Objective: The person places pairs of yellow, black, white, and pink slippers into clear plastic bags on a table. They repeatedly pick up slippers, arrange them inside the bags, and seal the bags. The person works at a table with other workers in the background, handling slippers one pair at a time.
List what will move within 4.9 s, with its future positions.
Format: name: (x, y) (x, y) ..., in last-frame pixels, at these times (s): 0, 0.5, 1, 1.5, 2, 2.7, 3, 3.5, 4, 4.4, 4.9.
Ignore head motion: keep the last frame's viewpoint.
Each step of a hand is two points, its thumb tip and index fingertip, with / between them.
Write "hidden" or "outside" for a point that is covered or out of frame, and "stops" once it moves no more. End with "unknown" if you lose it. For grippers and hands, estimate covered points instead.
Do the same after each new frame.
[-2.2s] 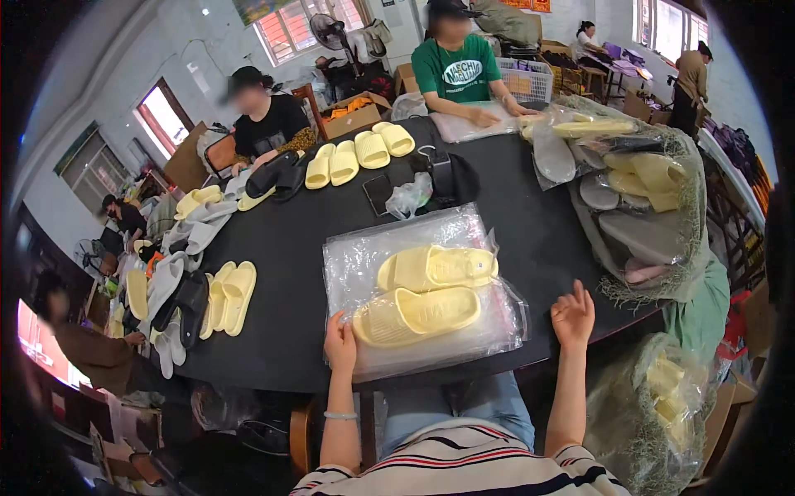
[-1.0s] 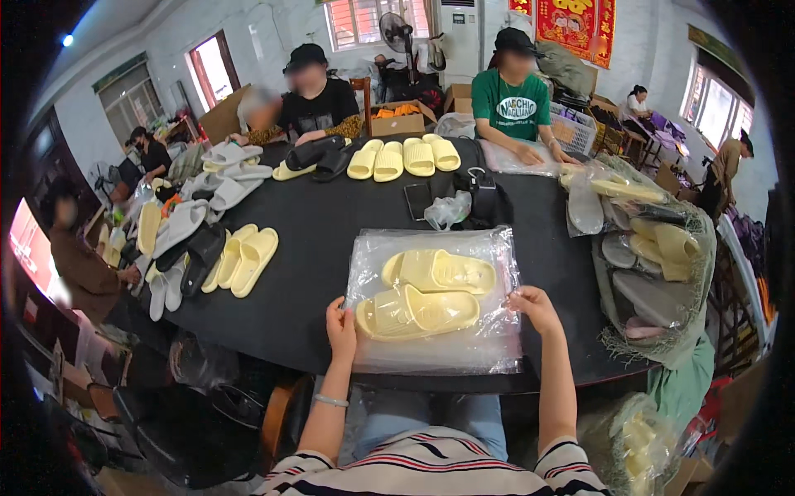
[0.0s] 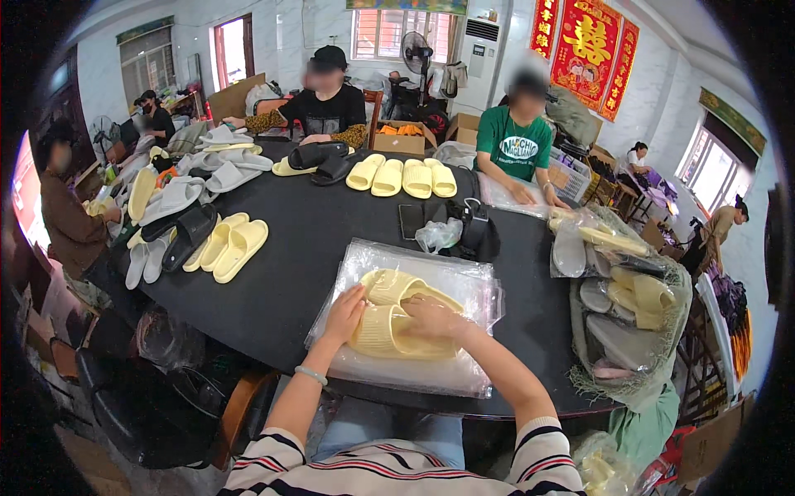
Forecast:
pair of yellow slippers: (404, 315) (462, 318) (555, 290) (440, 321) (444, 324) (439, 324) (431, 322) (406, 309) (194, 187) (235, 187) (235, 187)
left hand: (362, 302)/(362, 288) (372, 308)/(356, 283) (381, 321)/(363, 291) (376, 321)/(362, 291) (366, 310)/(361, 294) (437, 347)/(444, 316) (438, 335)/(446, 312) (407, 319)/(402, 302) (182, 183)/(185, 173) (314, 265)/(306, 258) (333, 290)/(321, 276)
right hand: (404, 329)/(405, 309) (470, 320)/(471, 310) (558, 292)/(554, 281) (439, 315)/(448, 318) (503, 309)/(492, 308) (483, 330)/(486, 313) (482, 330)/(485, 313) (487, 328)/(484, 318) (485, 327)/(483, 316) (494, 327)/(499, 311) (486, 325)/(495, 310)

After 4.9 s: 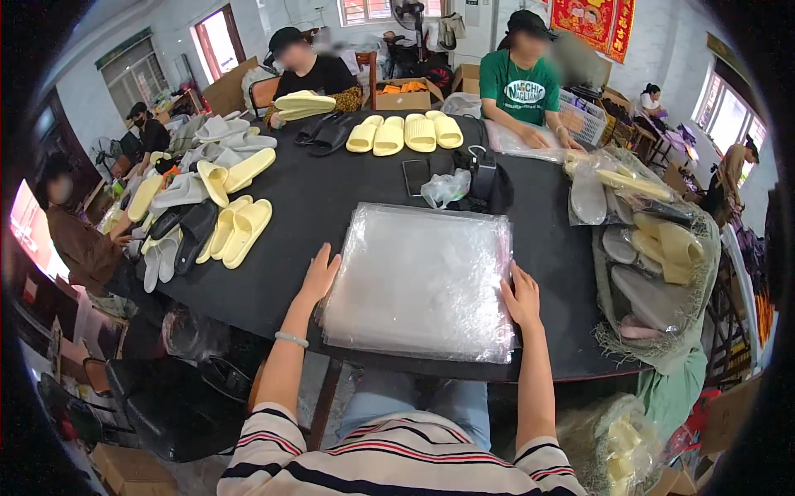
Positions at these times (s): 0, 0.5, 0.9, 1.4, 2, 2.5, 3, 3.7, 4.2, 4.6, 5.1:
pair of yellow slippers: (666, 247) (666, 247) (666, 247) (666, 247) (666, 247) (666, 247) (666, 247) (666, 247) (676, 252) (676, 249) (511, 228)
clear plastic bag: (421, 283) (424, 284) (438, 285) (438, 285) (438, 285) (438, 285) (438, 285) (438, 285) (438, 285) (438, 285) hidden
clear plastic bag: (666, 247) (666, 247) (666, 247) (666, 247) (666, 247) (666, 247) (666, 247) (666, 247) (676, 252) (673, 253) (522, 239)
left hand: (341, 260)/(329, 246) (356, 256)/(332, 246) (357, 250)/(337, 240) (374, 252)/(362, 222) unknown
right hand: (504, 282)/(514, 265) (496, 290)/(511, 268) (498, 294)/(513, 271) (491, 289)/(508, 264) (492, 290)/(507, 263) (567, 282)/(563, 271) (562, 280)/(560, 271) (582, 282)/(578, 270) (677, 258)/(668, 252) (676, 251)/(669, 252) (508, 271)/(516, 269)

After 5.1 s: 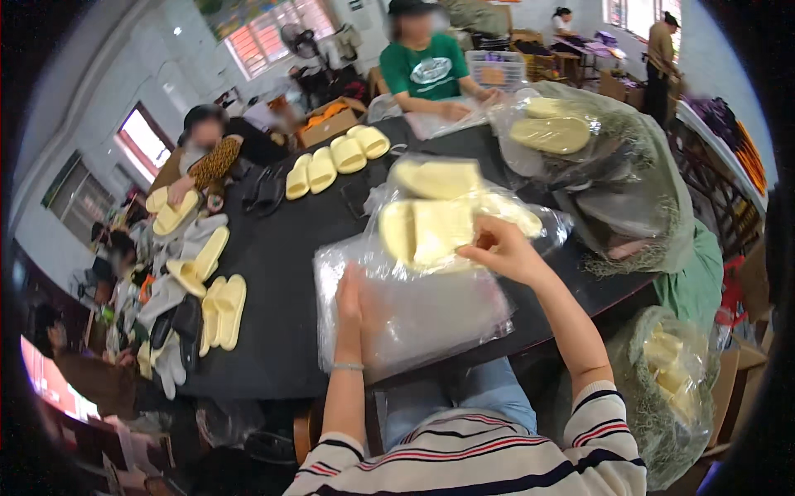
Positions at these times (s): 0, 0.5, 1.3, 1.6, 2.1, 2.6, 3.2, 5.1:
pair of yellow slippers: (445, 213) (408, 284) (398, 277) (394, 286) (402, 286) (401, 285) (397, 276) (562, 201)
clear plastic bag: (460, 218) (418, 285) (412, 274) (403, 281) (417, 284) (416, 287) (416, 284) (416, 292)
left hand: (348, 275)/(354, 264) (332, 276)/(338, 263) (336, 276)/(336, 260) (340, 278)/(328, 267) (347, 281)/(337, 269) (338, 265)/(347, 267) (332, 259)/(337, 260) (342, 272)/(330, 258)
right hand: (462, 252)/(471, 247) (494, 272)/(511, 237) (497, 223)/(473, 223) (451, 306)/(447, 269) (496, 324)/(490, 318) (461, 270)/(455, 241) (453, 249)/(452, 228) (625, 226)/(622, 220)

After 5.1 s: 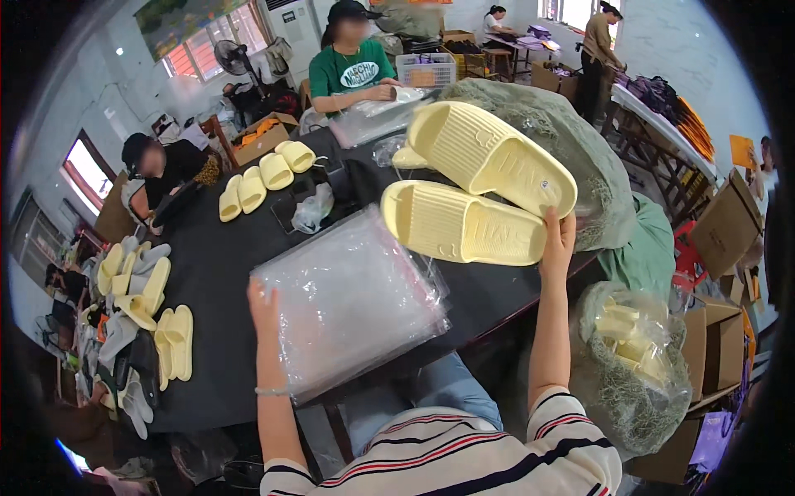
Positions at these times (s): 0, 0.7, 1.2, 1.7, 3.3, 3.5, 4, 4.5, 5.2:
pair of yellow slippers: (482, 192) (278, 357) (177, 241) stops
pair of yellow slippers: (411, 155) (411, 155) (411, 155) (411, 155) (411, 155) (411, 155) (445, 140) (443, 156) (349, 193)
clear plastic bag: (350, 301) (335, 279) (329, 307) (335, 307) (346, 301) stops
clear plastic bag: (430, 147) (430, 147) (430, 147) (430, 147) (430, 147) (430, 147) (441, 143) (441, 165) (369, 197)
left hand: (276, 292)/(262, 280) (342, 329)/(326, 309) (344, 328)/(327, 306) (345, 329)/(327, 305) (283, 324)/(266, 308) stops
right hand: (551, 207)/(548, 202) (330, 299)/(331, 301) (215, 286)/(223, 272) (360, 273)/(357, 250) (407, 219)/(414, 197) (430, 171)/(442, 161) (434, 159)/(439, 155) (481, 117)/(477, 112) (378, 82)/(345, 83)

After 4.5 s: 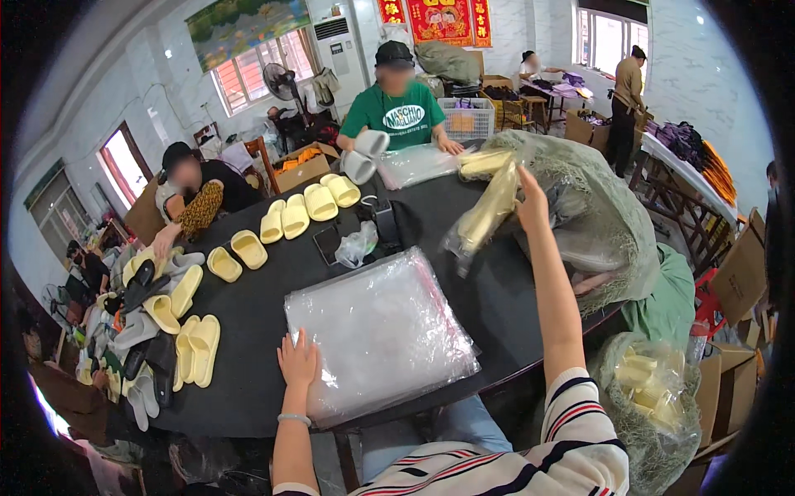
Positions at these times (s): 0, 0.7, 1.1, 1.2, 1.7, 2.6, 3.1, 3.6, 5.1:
pair of yellow slippers: (488, 208) (406, 234) (352, 329) (361, 337) (361, 337) (361, 337) (361, 337) (361, 337) (438, 301)
clear plastic bag: (483, 216) (419, 241) (367, 327) (370, 335) (376, 336) (384, 339) (380, 338) stops
left hand: (315, 347)/(301, 329) (315, 346)/(300, 329) (317, 353)/(301, 333) (316, 355)/(301, 335) (308, 356)/(297, 338) (299, 317)/(295, 324) (286, 306)/(288, 308) (306, 316)/(294, 308) (329, 336)/(312, 321)
right hand: (524, 172)/(520, 167) (442, 138)/(410, 133) (389, 390)/(371, 384) (406, 412)/(388, 409) (461, 328)/(460, 309) (465, 261)/(443, 298) (434, 245)/(419, 257) (454, 297)/(437, 310) (449, 297)/(440, 286)

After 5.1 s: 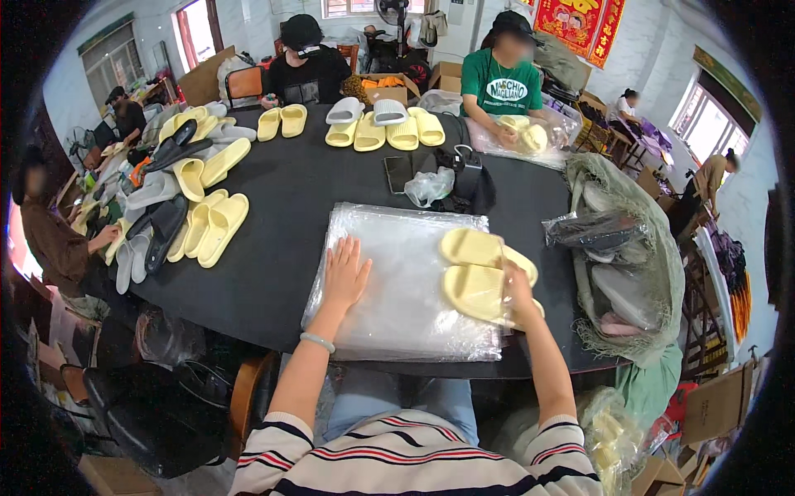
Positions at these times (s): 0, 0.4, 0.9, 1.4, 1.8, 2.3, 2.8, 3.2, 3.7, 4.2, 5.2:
pair of yellow slippers: (487, 277) (557, 275) (404, 265) (407, 269) (409, 271) (380, 272) (215, 205) (222, 207) stops
black slippers in clear bag: (595, 232) (595, 232) (595, 232) (595, 232) (595, 232) (595, 232) (595, 232) (595, 232) (595, 232) (595, 232) (446, 247)
left hand: (367, 263)/(355, 240) (374, 268)/(360, 244) (368, 277)/(361, 246) (342, 262)/(341, 239) (400, 272)/(408, 253) (370, 256)/(371, 253) (212, 187)/(225, 164) (316, 262)/(304, 250) (328, 280)/(317, 255) (330, 284)/(319, 258) (334, 285)/(322, 258)
right hand: (497, 278)/(493, 262) (566, 275)/(571, 261) (422, 258)/(430, 247) (463, 274)/(463, 260) (462, 275)/(461, 261) (464, 276)/(464, 262) (465, 277)/(464, 262) (500, 260)/(510, 245) (482, 268)/(491, 250) (566, 238)/(587, 232) (475, 318)/(464, 312)

